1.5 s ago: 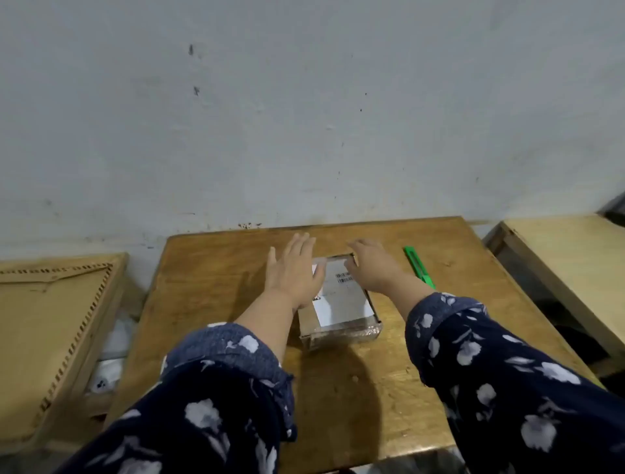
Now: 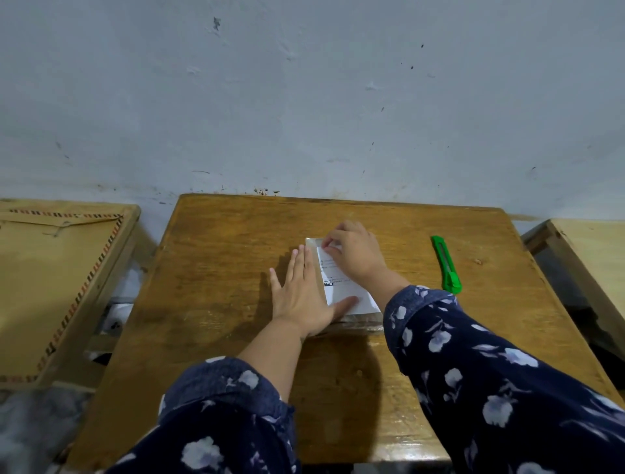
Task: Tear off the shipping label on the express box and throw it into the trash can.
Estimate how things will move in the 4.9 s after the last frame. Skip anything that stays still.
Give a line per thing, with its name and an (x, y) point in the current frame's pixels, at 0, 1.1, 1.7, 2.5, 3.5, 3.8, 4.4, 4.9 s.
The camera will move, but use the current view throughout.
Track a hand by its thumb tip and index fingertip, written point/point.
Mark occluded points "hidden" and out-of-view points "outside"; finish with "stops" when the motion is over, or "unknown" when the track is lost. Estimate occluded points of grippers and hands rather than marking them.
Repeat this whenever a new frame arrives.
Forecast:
white shipping label: (345, 284) (347, 288) (351, 280) (357, 283) (363, 278) (358, 280) (359, 291) (381, 266)
left hand: (363, 298)/(306, 245) (362, 297)/(305, 244) (360, 297)/(306, 244) (359, 296)/(304, 245) (363, 300)/(309, 240) (355, 316)/(317, 251) (350, 316)/(317, 254) (354, 295)/(319, 250)
right hand: (326, 244)/(323, 243) (324, 241)/(323, 240) (351, 240)/(336, 231) (351, 239)/(347, 239) (361, 236)/(354, 239) (360, 249)/(340, 239) (351, 262)/(355, 256) (398, 237)/(403, 251)

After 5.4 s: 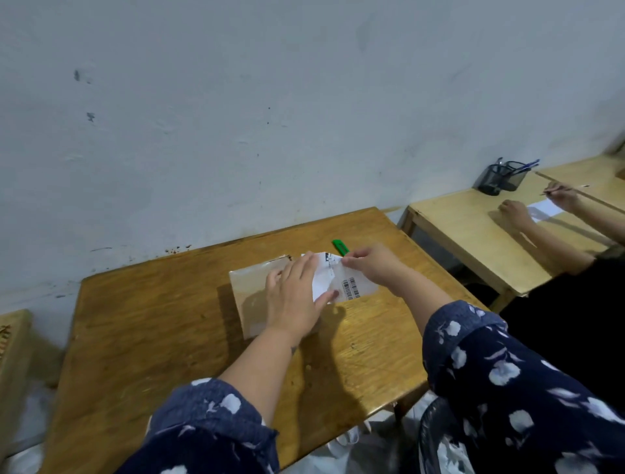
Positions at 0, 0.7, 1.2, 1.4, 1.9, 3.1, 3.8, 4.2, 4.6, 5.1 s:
white shipping label: (342, 278) (436, 332) (455, 407) (480, 460) outside (584, 389) (593, 418) (606, 412) (621, 420) (605, 469)
left hand: (333, 284)/(314, 249) (421, 320)/(416, 324) (430, 383)/(427, 381) (458, 428)/(453, 428) outside/(427, 467) (574, 374)/(578, 375) (576, 386)/(584, 402) (520, 385)/(542, 400) (610, 391)/(604, 398) (572, 446)/(537, 432)
right hand: (342, 257)/(340, 264) (456, 304)/(446, 293) (446, 383)/(434, 367) (472, 437)/(456, 417) (575, 452)/outside (591, 378)/(582, 383) (596, 401)/(621, 411) (623, 402)/outside (622, 405)/(617, 399) (607, 459)/(605, 458)

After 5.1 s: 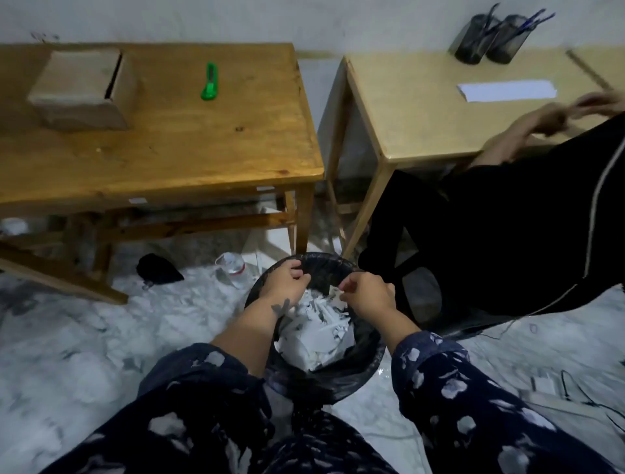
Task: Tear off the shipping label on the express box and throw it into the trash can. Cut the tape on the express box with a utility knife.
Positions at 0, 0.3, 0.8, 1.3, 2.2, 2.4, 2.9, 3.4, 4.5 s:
brown cardboard express box: (84, 88) (84, 88) (84, 88) (84, 88) (105, 98) (108, 96) (105, 95) (88, 92) (69, 91)
green utility knife: (210, 82) (210, 82) (210, 82) (210, 82) (200, 73) (169, 52) (127, 16) (124, 55) (69, 44)
left hand: (310, 272)/(301, 261) (299, 279)/(298, 272) (214, 191)/(216, 185) (70, 90)/(80, 85) (91, 58)/(56, 45) (91, 58)/(55, 44) (83, 64)/(54, 44) (90, 68)/(42, 50) (86, 71)/(35, 48)
right hand: (342, 292)/(340, 290) (335, 289)/(333, 291) (230, 187)/(233, 195) (117, 100)/(121, 110) (193, 80)/(209, 74) (160, 60)/(173, 48) (121, 17)/(125, 19) (113, 53)/(125, 55) (71, 40)/(64, 38)

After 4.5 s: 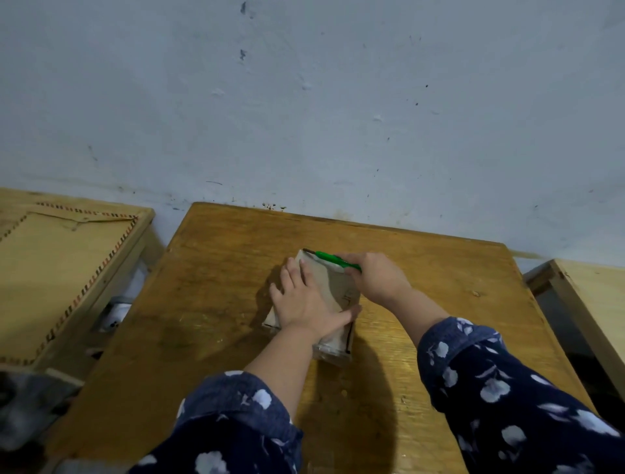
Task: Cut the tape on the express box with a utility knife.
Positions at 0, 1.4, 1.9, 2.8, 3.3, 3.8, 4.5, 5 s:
brown cardboard express box: (317, 302) (318, 303) (318, 302) (333, 293) (330, 292) (332, 291) (335, 289) (339, 287)
green utility knife: (338, 261) (362, 268) (401, 282) (364, 297) (326, 319) (319, 317) (336, 316) (347, 317)
left hand: (362, 305)/(301, 256) (362, 305)/(300, 256) (364, 305)/(301, 256) (327, 334)/(301, 269) (315, 328)/(296, 270) (311, 326)/(298, 271) (309, 325)/(303, 275) (329, 329)/(327, 273)
right hand: (350, 265)/(334, 253) (376, 271)/(358, 256) (412, 288)/(399, 272) (374, 302)/(363, 282) (336, 318)/(324, 297) (336, 319)/(323, 299) (353, 314)/(336, 300) (361, 313)/(340, 293)

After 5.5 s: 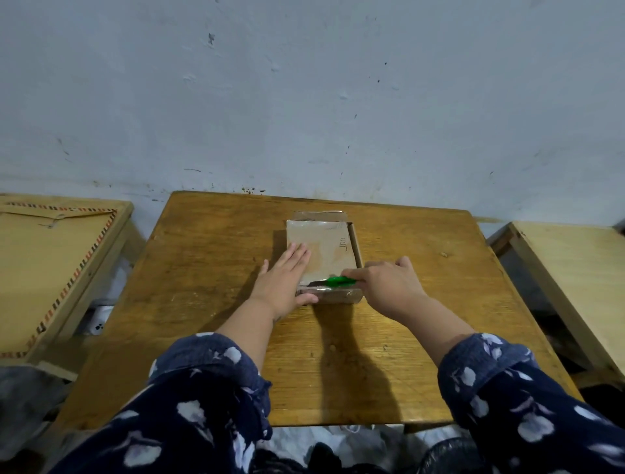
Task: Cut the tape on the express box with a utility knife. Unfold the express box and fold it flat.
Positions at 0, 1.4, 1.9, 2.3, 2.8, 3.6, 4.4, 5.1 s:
brown cardboard express box: (322, 256) (323, 256) (321, 256) (322, 256) (325, 257) (332, 256) (333, 253) (295, 254)
green utility knife: (342, 281) (345, 278) (338, 275) (350, 279) (397, 290) (424, 281) (408, 227) (412, 241)
left hand: (318, 295)/(309, 244) (325, 293)/(316, 241) (317, 296)/(315, 242) (321, 296)/(314, 243) (320, 295)/(310, 242) (345, 265)/(323, 230) (359, 264)/(322, 230) (317, 261)/(293, 226)
right hand: (359, 274)/(341, 265) (357, 267)/(342, 260) (353, 271)/(333, 253) (366, 273)/(346, 260) (414, 280)/(391, 271) (419, 282)/(427, 269) (396, 234)/(404, 226) (326, 271)/(342, 263)

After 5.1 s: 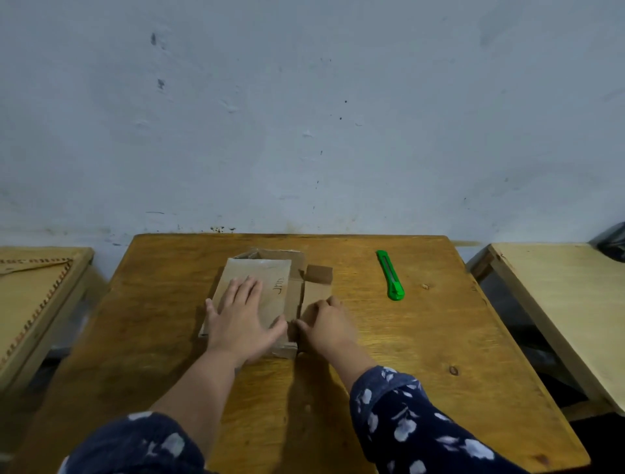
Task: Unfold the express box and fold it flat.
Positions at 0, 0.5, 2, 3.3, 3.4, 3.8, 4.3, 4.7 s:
brown cardboard express box: (264, 301) (273, 305) (280, 372) (287, 321) (288, 320) (294, 319) (291, 339) (285, 350)
left hand: (286, 310)/(260, 272) (277, 310)/(256, 275) (241, 364)/(215, 319) (248, 326)/(214, 286) (247, 326)/(213, 286) (254, 335)/(213, 299) (206, 346)/(182, 323) (172, 375)/(150, 337)
right hand: (299, 318)/(317, 306) (339, 321)/(355, 301) (346, 373)/(350, 342) (330, 238)/(333, 228) (327, 239)/(331, 228) (302, 282)/(318, 255) (282, 358)/(290, 326) (273, 373)/(283, 338)

